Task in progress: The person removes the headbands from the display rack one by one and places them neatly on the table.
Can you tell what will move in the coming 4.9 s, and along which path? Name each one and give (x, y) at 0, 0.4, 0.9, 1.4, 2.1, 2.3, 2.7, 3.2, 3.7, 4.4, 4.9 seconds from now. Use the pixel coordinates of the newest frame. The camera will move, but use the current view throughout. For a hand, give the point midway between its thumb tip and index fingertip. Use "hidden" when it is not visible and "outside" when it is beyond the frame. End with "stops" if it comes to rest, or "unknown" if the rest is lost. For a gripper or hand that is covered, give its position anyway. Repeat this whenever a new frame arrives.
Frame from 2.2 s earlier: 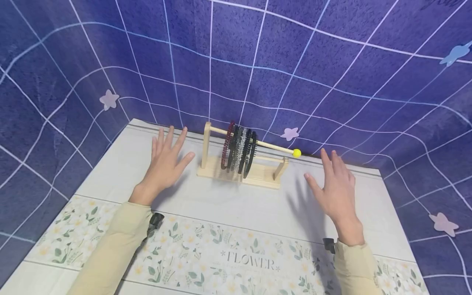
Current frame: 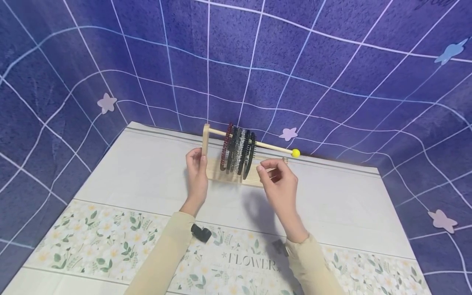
black toothed headband: (249, 156) (249, 156) (249, 155) (254, 153) (263, 142) (264, 139) (269, 135) (283, 133) (301, 134) (316, 138) (315, 148)
right hand: (256, 166) (250, 160) (246, 155) (251, 153) (262, 150) (264, 149) (269, 146) (283, 144) (300, 145) (315, 148) (315, 157)

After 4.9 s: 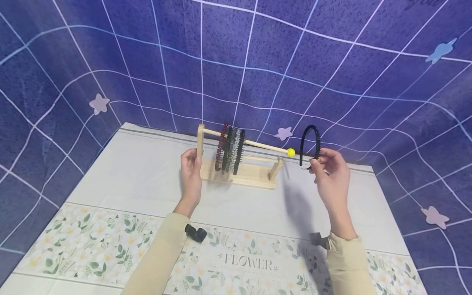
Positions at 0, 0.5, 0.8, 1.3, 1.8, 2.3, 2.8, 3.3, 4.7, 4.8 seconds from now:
black toothed headband: (310, 147) (309, 161) (308, 167) (302, 177) (299, 179) (294, 181) stops
right hand: (310, 156) (313, 173) (317, 179) (309, 188) (305, 193) (303, 193) (303, 193) (302, 191) (311, 172) (310, 172)

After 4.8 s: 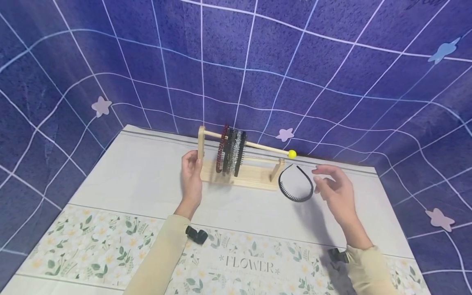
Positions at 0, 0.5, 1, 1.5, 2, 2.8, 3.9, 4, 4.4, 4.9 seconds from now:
dark gray toothed headband: (240, 153) (240, 153) (240, 153) (240, 153) (240, 153) (241, 152) (253, 145) (254, 144) (258, 142) (265, 140)
right hand: (311, 173) (294, 176) (272, 176) (250, 172) (238, 161) (235, 161) (250, 158) (251, 157) (255, 155) (263, 152)

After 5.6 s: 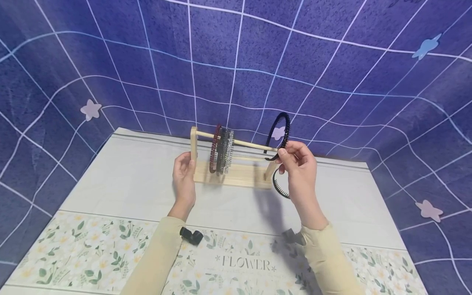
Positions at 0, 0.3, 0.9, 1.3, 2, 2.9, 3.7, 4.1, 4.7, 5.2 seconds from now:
dark gray toothed headband: (277, 137) (285, 137) (296, 138) (303, 143) (316, 151) (322, 169) (327, 181) (329, 182) (328, 186) (326, 186)
right hand: (276, 149) (283, 149) (295, 151) (303, 156) (316, 165) (328, 183) (332, 198) (335, 200) stops

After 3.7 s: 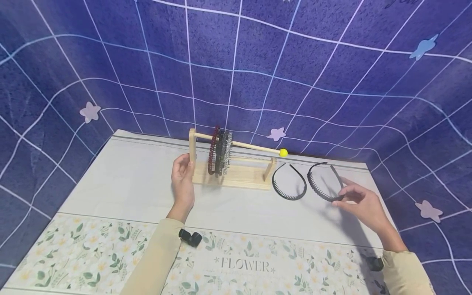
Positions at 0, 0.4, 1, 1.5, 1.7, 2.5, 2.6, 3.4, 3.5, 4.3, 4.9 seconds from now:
right hand: (331, 199) (334, 201) (335, 203) (333, 203) (332, 203) (336, 204) (335, 203) (325, 192) (320, 189) (272, 178) (233, 170)

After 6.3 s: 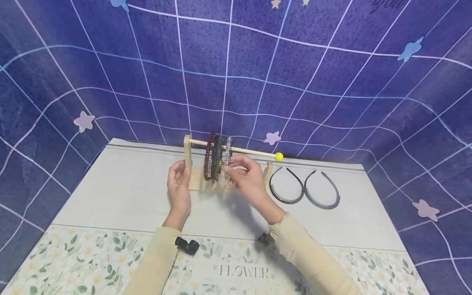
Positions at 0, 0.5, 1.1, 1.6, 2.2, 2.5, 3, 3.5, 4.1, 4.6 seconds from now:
silver rhinestone headband: (227, 157) (234, 153) (242, 148) (250, 145) (261, 143) (269, 142) (281, 142) (288, 145) (296, 156) (318, 164)
right hand: (221, 166) (227, 162) (238, 157) (248, 153) (259, 150) (268, 149) (281, 148) (289, 151) (300, 166) (319, 173)

